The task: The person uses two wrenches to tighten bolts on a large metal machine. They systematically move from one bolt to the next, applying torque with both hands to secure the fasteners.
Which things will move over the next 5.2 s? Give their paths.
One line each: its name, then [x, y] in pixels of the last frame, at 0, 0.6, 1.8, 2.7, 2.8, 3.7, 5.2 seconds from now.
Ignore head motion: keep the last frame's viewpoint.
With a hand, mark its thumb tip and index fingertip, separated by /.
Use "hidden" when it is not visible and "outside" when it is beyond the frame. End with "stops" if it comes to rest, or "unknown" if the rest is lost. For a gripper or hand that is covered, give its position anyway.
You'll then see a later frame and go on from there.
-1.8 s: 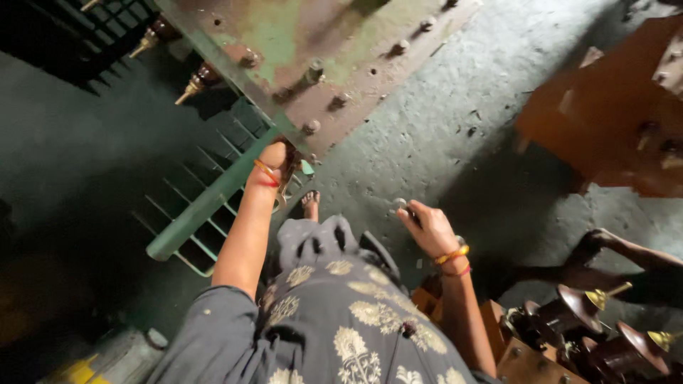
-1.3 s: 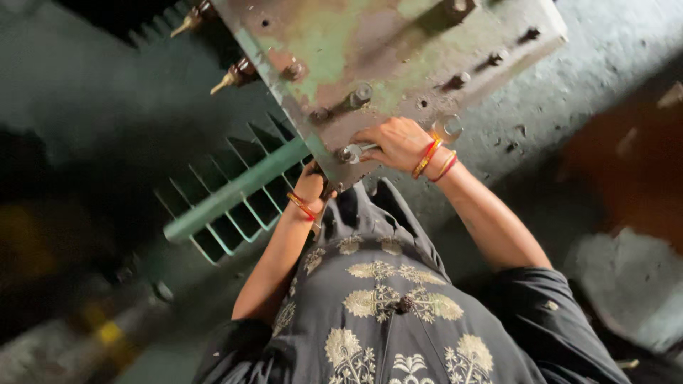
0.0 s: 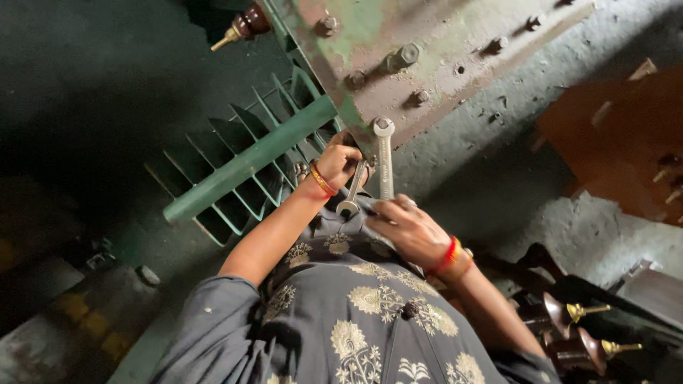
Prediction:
long silver open-ended wrench: [385, 176] [367, 71] hidden [396, 140] [388, 156] [412, 101] [414, 109]
steel hex bolt: [383, 125] [381, 121] hidden [367, 117] [369, 117] [374, 113] [372, 120]
left hand: [360, 155]/[367, 137] [369, 137]/[370, 125] [338, 122]/[333, 119] [355, 108]/[340, 112] [360, 110]/[345, 118] [378, 121]/[370, 109] [384, 119]/[376, 112]
right hand: [383, 231]/[366, 221] [330, 27]/[327, 27] [235, 117]/[239, 111] [393, 145]/[412, 158] [376, 166]/[392, 172] [411, 103]/[421, 105] [413, 109]/[415, 97]

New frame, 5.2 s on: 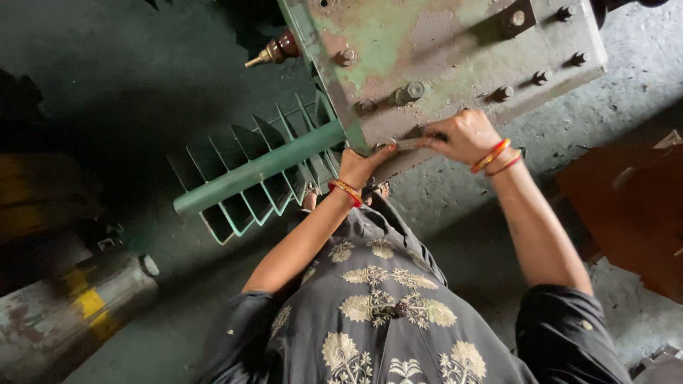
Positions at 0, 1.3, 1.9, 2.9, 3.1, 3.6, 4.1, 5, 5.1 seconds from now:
long silver open-ended wrench: [422, 142] [422, 118] [445, 161] [387, 188] [347, 176] [348, 165] [426, 150] [345, 181] [330, 160]
steel hex bolt: [381, 147] [378, 129] [375, 142] [375, 142] [379, 144] [377, 146] stops
left hand: [392, 148]/[386, 141] [385, 129]/[373, 131] [362, 128]/[371, 131] [361, 130]/[363, 152] [349, 132]/[358, 153] [363, 137]/[370, 147] [355, 132]/[367, 140] [332, 140]/[354, 152] [326, 138]/[359, 154]
right hand: [420, 142]/[424, 131] [420, 97]/[446, 110] [441, 168]/[463, 189] [385, 202]/[382, 223] [322, 168]/[303, 202] [333, 199]/[322, 204] [434, 152]/[452, 175] [323, 169]/[314, 191] [315, 135]/[309, 143]

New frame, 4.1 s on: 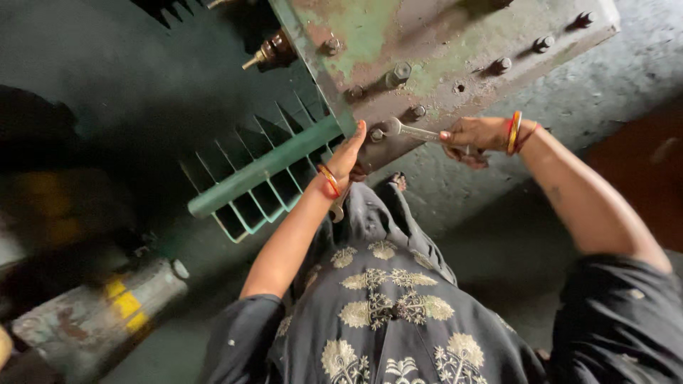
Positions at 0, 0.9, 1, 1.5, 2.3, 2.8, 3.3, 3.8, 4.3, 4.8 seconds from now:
long silver open-ended wrench: [432, 135] [349, 173] [333, 153] [396, 164] [416, 139] [330, 146] [419, 163] [395, 181] [331, 139] [411, 171]
left hand: [357, 124]/[372, 132] [336, 134]/[359, 144] [329, 133]/[365, 146] [352, 118]/[375, 132] [349, 114]/[348, 112] [344, 128]/[356, 131] [349, 119]/[357, 126] [351, 122]/[369, 135] [264, 134]/[260, 116] [334, 121]/[354, 139]
right hand: [440, 138]/[461, 160] [327, 163]/[318, 184] [317, 130]/[310, 138] [387, 187]/[388, 208] [426, 143]/[446, 156] [327, 121]/[293, 142] [419, 173]/[436, 197] [376, 195]/[398, 216] [300, 103]/[291, 128] [416, 175]/[426, 196]

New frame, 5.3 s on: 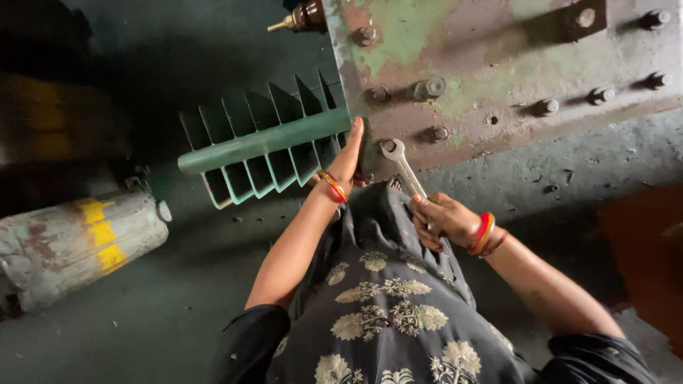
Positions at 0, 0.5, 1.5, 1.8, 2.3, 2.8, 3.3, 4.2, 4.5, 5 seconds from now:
long silver open-ended wrench: [414, 187] [366, 192] [415, 189] [413, 182] [339, 163] [385, 180] [402, 183] [345, 158] [367, 189] [425, 173]
steel hex bolt: [388, 146] [395, 156] [383, 142] [386, 145] [395, 161] [386, 149] [379, 137] [405, 155] [400, 147] [393, 141]
left hand: [355, 120]/[373, 149] [359, 137]/[384, 152] [352, 120]/[376, 137] [354, 124]/[374, 139] [358, 160]/[356, 147] [352, 126]/[376, 144] [342, 116]/[367, 142] [325, 150]/[347, 154] [365, 128]/[387, 145] [366, 125]/[374, 132]
right hand: [418, 195]/[430, 221] [340, 181]/[341, 221] [430, 191]/[432, 219] [420, 186]/[424, 214] [323, 135]/[302, 165] [352, 213]/[356, 225] [401, 202]/[403, 207] [332, 118]/[307, 145] [366, 223]/[363, 232] [426, 187]/[435, 211]

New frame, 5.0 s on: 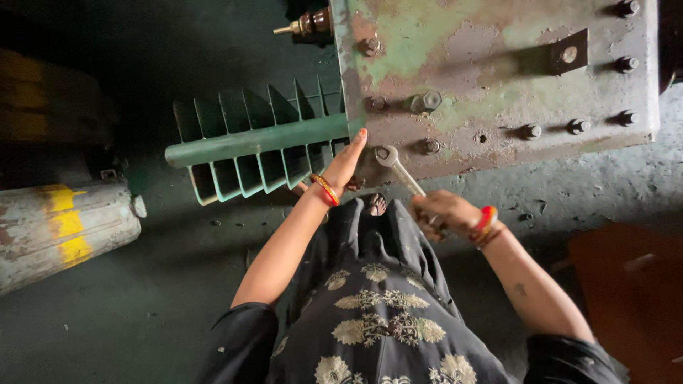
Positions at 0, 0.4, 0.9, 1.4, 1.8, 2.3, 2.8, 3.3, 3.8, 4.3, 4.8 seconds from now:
long silver open-ended wrench: [412, 187] [377, 207] [364, 199] [390, 190] [399, 200] [373, 211] [367, 198] [426, 176] [414, 157] [411, 138] [418, 179]
steel hex bolt: [383, 154] [386, 167] [385, 156] [379, 149] [394, 156] [402, 178] [388, 168] [373, 157] [383, 145] [378, 120] [399, 142]
left hand: [359, 135]/[365, 143] [362, 147]/[370, 145] [363, 139]/[373, 141] [387, 156]/[386, 149] [398, 158]/[399, 145] [363, 155]/[379, 174] [373, 152]/[368, 183] [379, 164]/[378, 146] [379, 143]/[373, 137] [377, 114]/[356, 113] [402, 133]/[387, 123]
right hand: [412, 200]/[419, 224] [350, 214]/[356, 241] [358, 203]/[351, 233] [394, 194]/[395, 221] [399, 202]/[402, 234] [360, 205]/[350, 234] [343, 203]/[338, 231] [432, 178]/[431, 180] [406, 159]/[423, 165] [405, 137]/[435, 147] [405, 180]/[419, 203]

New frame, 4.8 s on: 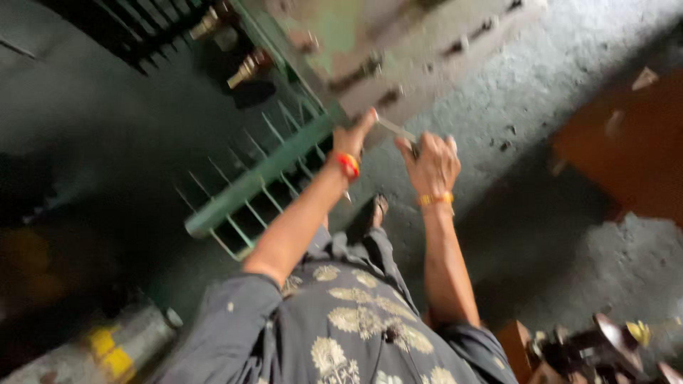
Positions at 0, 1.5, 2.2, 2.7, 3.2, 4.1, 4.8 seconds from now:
long silver open-ended wrench: [406, 135] [389, 94] [390, 111] [398, 78] [414, 89] [391, 144] [403, 71]
shorter steel open-ended wrench: hidden hidden hidden [385, 167] [395, 164] hidden [412, 159]
steel hex bolt: [374, 115] [358, 105] [359, 122] stops
steel hex bolt: [396, 93] [396, 93] [396, 93] [396, 93] [392, 97] [385, 107] [385, 107]
left hand: [371, 111]/[354, 117] [356, 105]/[342, 121] [341, 171]/[341, 151] [379, 148]/[384, 139] [377, 134]/[387, 132] [384, 146]/[389, 148] [385, 132]/[389, 132]
right hand: [396, 142]/[418, 154] [386, 84]/[409, 85] [394, 114]/[415, 99] [404, 77]/[416, 54] [451, 99]/[426, 76] [428, 157]/[415, 160] [411, 82]/[410, 58]

